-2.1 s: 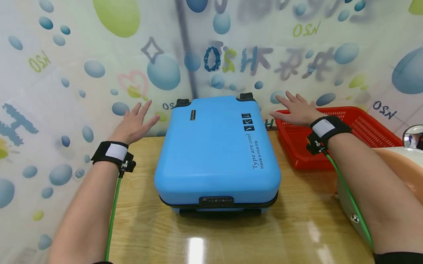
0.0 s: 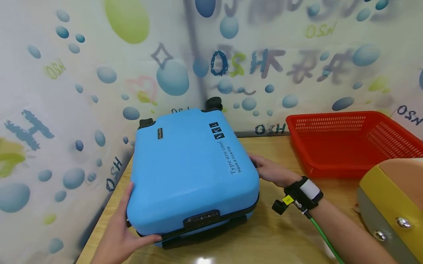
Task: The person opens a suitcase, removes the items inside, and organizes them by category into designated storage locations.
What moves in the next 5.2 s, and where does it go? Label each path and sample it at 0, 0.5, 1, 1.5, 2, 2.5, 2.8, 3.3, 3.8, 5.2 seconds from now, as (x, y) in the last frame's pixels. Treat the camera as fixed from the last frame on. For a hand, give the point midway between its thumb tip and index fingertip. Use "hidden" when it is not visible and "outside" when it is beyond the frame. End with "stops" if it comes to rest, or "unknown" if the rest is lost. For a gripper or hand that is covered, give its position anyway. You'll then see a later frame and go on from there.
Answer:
blue hard-shell suitcase: hidden (198, 186) (183, 181) (185, 178) (187, 173) (190, 170) (191, 170) (192, 166) (197, 161) (200, 156)

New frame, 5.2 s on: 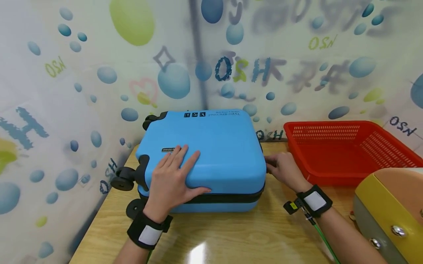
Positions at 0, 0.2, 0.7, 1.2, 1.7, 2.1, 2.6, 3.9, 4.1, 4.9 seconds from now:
blue hard-shell suitcase: (200, 160) (200, 160) (202, 158) (205, 157) (208, 157) (209, 158) (210, 158) (190, 175) (190, 173) (191, 167)
right hand: (267, 162) (268, 167) (275, 183) (274, 190) (265, 193) (266, 193) (263, 192) (261, 170) (259, 171) (254, 175)

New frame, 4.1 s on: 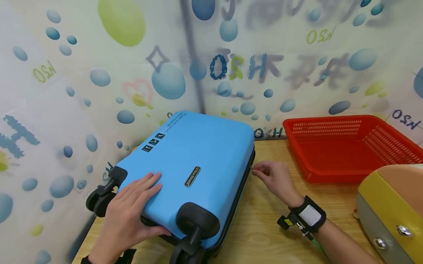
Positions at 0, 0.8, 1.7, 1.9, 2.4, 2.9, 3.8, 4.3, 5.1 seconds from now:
left hand: (173, 208) (189, 200) (200, 196) (200, 196) (190, 193) (190, 192) (190, 192) (187, 192) (186, 192)
right hand: (258, 171) (253, 176) (257, 200) (258, 209) (255, 219) (246, 234) (235, 236) (231, 237) (215, 238)

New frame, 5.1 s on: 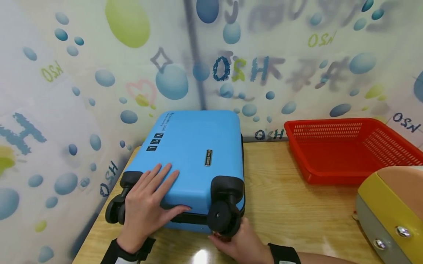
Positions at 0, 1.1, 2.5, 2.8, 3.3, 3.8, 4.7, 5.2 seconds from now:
left hand: (189, 190) (209, 232) (212, 233) (212, 233) (190, 229) (162, 226) (143, 220) (133, 214)
right hand: (217, 236) (249, 152) (246, 139) stops

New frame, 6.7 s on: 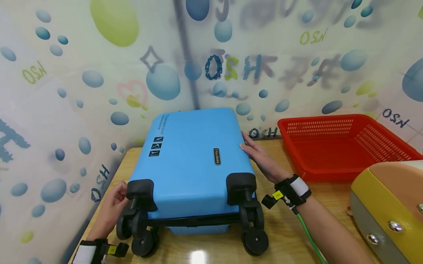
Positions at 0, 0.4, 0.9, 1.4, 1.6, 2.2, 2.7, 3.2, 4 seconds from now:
blue hard-shell suitcase: (192, 168) (195, 168) (214, 166) (215, 167) (215, 166) (212, 164) (207, 162) (205, 161) (203, 159)
left hand: (138, 194) (142, 191) (161, 175) (172, 177) (187, 185) (248, 197) (263, 192) (262, 193) (223, 174)
right hand: (246, 138) (249, 137) (269, 136) (274, 137) (274, 136) (273, 133) (269, 133) (269, 135) (267, 162)

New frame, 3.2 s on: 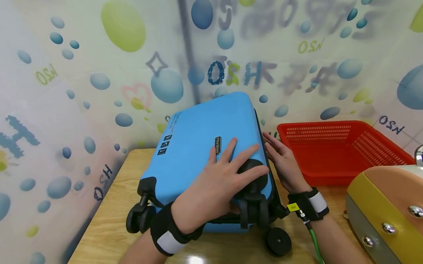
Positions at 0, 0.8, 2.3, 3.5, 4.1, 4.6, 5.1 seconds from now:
blue hard-shell suitcase: (206, 161) (205, 160) (185, 170) (190, 176) (191, 180) stops
left hand: (261, 192) (224, 172) (64, 171) (87, 214) (97, 216) (97, 213) (151, 172)
right hand: (268, 138) (267, 164) (279, 166) (289, 167) (289, 167) (289, 168) (288, 143)

